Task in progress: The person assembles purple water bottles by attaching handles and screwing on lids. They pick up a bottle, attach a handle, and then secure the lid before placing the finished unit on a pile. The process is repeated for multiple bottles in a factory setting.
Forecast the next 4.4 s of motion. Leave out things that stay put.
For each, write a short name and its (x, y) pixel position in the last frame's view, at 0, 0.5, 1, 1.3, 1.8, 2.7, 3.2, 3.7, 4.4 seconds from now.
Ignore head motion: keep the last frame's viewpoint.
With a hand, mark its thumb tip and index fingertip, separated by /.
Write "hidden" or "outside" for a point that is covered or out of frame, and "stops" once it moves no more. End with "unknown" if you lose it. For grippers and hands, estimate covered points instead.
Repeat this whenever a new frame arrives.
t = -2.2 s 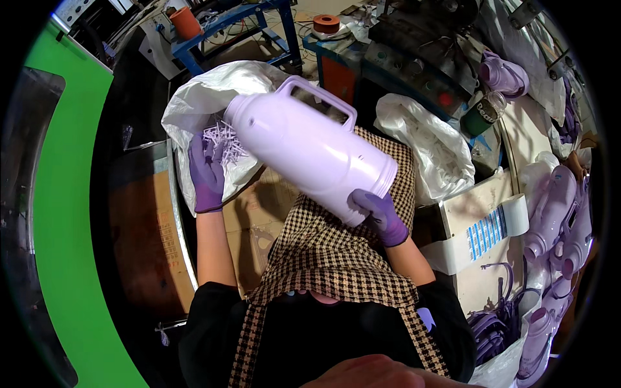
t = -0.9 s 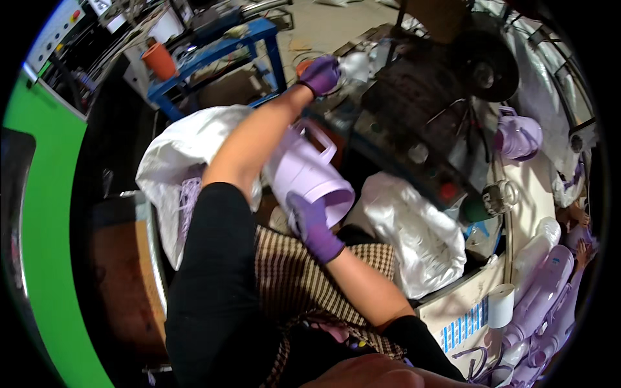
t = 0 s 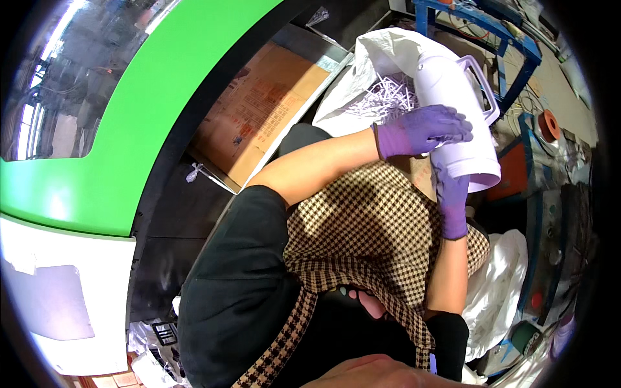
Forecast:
purple thermos shell: (456, 116) (437, 177) (393, 175) (389, 175) (386, 180) (379, 176) (379, 177) (389, 174) (409, 172)
white wiping cloth: (317, 95) (237, 106) (241, 91) (278, 78) (271, 77) (249, 74) (237, 73) (262, 100) outside
left hand: (452, 143)/(468, 140) (234, 107)/(233, 105) (245, 93)/(237, 91) (278, 86)/(267, 76) (275, 86)/(262, 75) (229, 95)/(218, 93) (249, 82)/(239, 76) (255, 98)/(259, 98) (410, 29)/(419, 14)
right hand: (436, 167)/(439, 153) (472, 234)/(481, 223) (395, 170)/(401, 172) (391, 169)/(397, 171) (388, 171)/(394, 173) (382, 169)/(388, 174) (385, 170)/(391, 174) (399, 177)/(404, 180) (417, 192)/(414, 192)

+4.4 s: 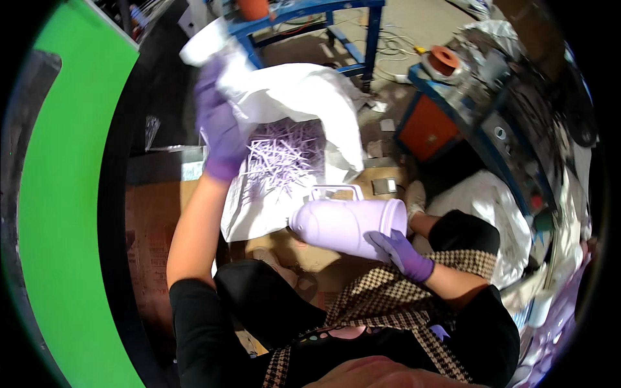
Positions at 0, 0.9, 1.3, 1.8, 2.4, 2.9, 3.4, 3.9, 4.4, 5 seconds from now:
purple thermos shell: (347, 227) (415, 181) (330, 183) (287, 237) (397, 237) (473, 232) (464, 232) (455, 275) (439, 289) (364, 214)
purple plastic sprue: hidden (223, 124) (166, 262) (248, 241) (379, 233) (471, 248) (472, 253) (452, 285) hidden hidden
left hand: (244, 97)/(240, 66) (231, 164)/(248, 100) (216, 235)/(214, 229) (283, 233)/(257, 252) (388, 228)/(383, 236) (464, 260)/(476, 251) (461, 256)/(493, 215) (445, 283)/(470, 261) (447, 309)/(464, 299) (378, 236)/(367, 205)
right hand: (371, 238)/(367, 237) (477, 219)/(468, 197) (418, 276)/(413, 263) (454, 238)/(464, 234) (486, 305)/(499, 288) (465, 346)/(470, 332) (470, 347)/(473, 335) (483, 337)/(498, 324) (419, 312)/(424, 303) (490, 233)/(491, 230)

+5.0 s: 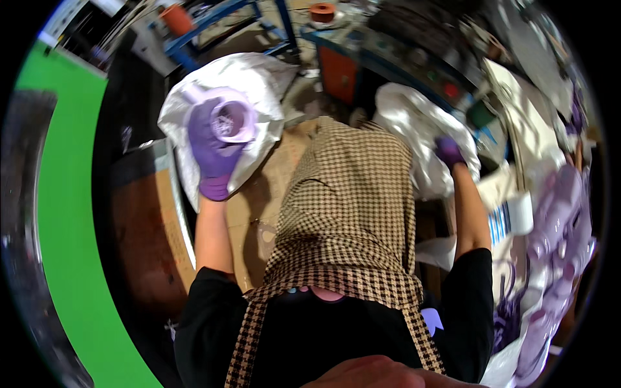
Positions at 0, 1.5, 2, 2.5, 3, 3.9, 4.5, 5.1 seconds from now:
purple thermos shell: (225, 116) (296, 152) (289, 152) (296, 155) (304, 152) (359, 151) (348, 149) (356, 152)
left hand: (249, 134)/(220, 108) (331, 183)/(301, 122) (335, 181)/(338, 137) (342, 176)/(331, 126) (318, 202)/(299, 169) (332, 230)/(344, 236) (324, 222)/(340, 228) (333, 218)/(353, 230)
right hand: (432, 148)/(433, 146) (329, 192)/(323, 175) (338, 181)/(337, 176) (342, 193)/(330, 176) (397, 150)/(402, 146) (464, 229)/(473, 226) (468, 228)/(473, 227) (388, 108)/(389, 114)

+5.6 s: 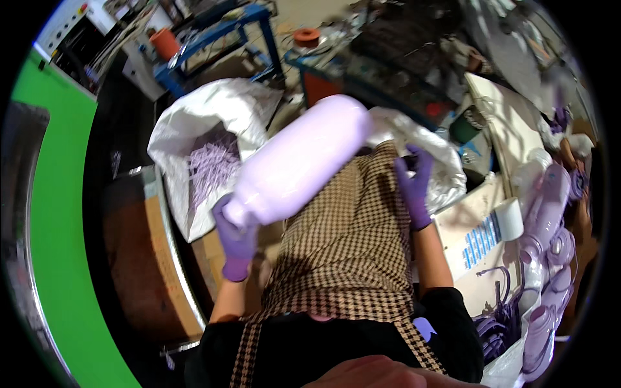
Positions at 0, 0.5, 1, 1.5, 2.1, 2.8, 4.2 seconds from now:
purple thermos shell: (301, 160) (383, 40) (445, 2) (439, 37) stops
purple thermos shell: hidden hidden (117, 292) (117, 292) (151, 247) (150, 232) (276, 200)
purple plastic sprue: hidden hidden hidden (160, 307) hidden hidden (324, 199)
left hand: (255, 215)/(234, 198) (316, 91)/(304, 68) (439, 25)/outside (434, 78)/(430, 32) (173, 266)/(175, 269) (152, 243)/(148, 242) (322, 218)/(301, 180)
right hand: (398, 159)/(410, 145) (381, 186)/(384, 173) (374, 203)/(374, 197) (376, 202)/(376, 197) (377, 202)/(376, 194) (373, 206)/(373, 196) (308, 237)/(302, 212)

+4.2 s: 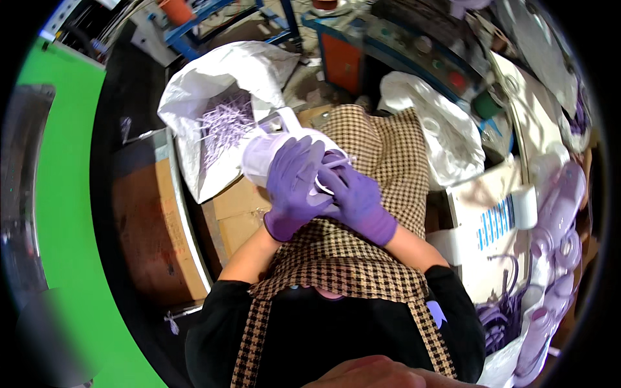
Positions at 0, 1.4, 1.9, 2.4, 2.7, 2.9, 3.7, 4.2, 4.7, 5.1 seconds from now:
purple thermos shell: (286, 158) (293, 146) (295, 150) (296, 143) (291, 139) (289, 136) (379, 135) (386, 141) (375, 138) (375, 142)
white sealing ring: hidden hidden (396, 122) (360, 142) (328, 156) hidden hidden hidden hidden hidden
blue and white barcode sticker: hidden hidden hidden hidden hidden hidden hidden hidden (474, 220) (405, 101)
left hand: (336, 181)/(315, 140) (309, 170)/(306, 162) (320, 173)/(298, 137) (330, 164)/(299, 112) (334, 166)/(323, 125) (334, 167)/(339, 126) (336, 217)/(345, 214) (343, 225)/(357, 229) (338, 218)/(355, 219) (343, 202)/(363, 218)
right hand: (320, 202)/(315, 175) (444, 124)/(443, 118) (395, 141)/(400, 141) (349, 170)/(363, 158) (330, 180)/(328, 165) (334, 169)/(330, 161) (462, 232)/(472, 226) (472, 233)/(484, 228) (475, 222)/(480, 222) (412, 97)/(413, 102)

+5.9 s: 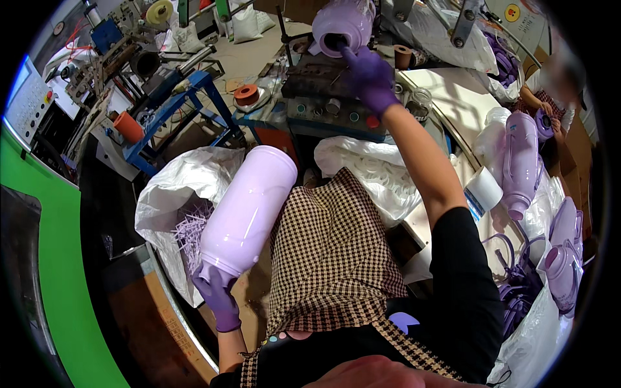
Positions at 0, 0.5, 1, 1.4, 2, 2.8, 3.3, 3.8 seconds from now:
purple thermos shell: (343, 24) (409, 215) (395, 246) (400, 239) (375, 220) (326, 239) stops
purple thermos shell: (247, 213) (270, 93) (344, 22) (343, 36) stops
curved purple carry handle: hidden hidden hidden hidden hidden (335, 47) (299, 93) (305, 59)
left hand: (214, 271)/(202, 262) (226, 150)/(217, 135) (348, 43)/(327, 18) (398, 100)/(404, 58) (339, 141)/(328, 138) (290, 150)/(305, 143) (288, 165)/(301, 159) (283, 143)/(275, 109)
right hand: (347, 73)/(342, 52) (483, 240)/(488, 210) (444, 245)/(456, 239) (410, 236)/(421, 208) (486, 222)/(494, 222) (399, 126)/(398, 96) (341, 168)/(332, 136) (357, 123)/(347, 107)

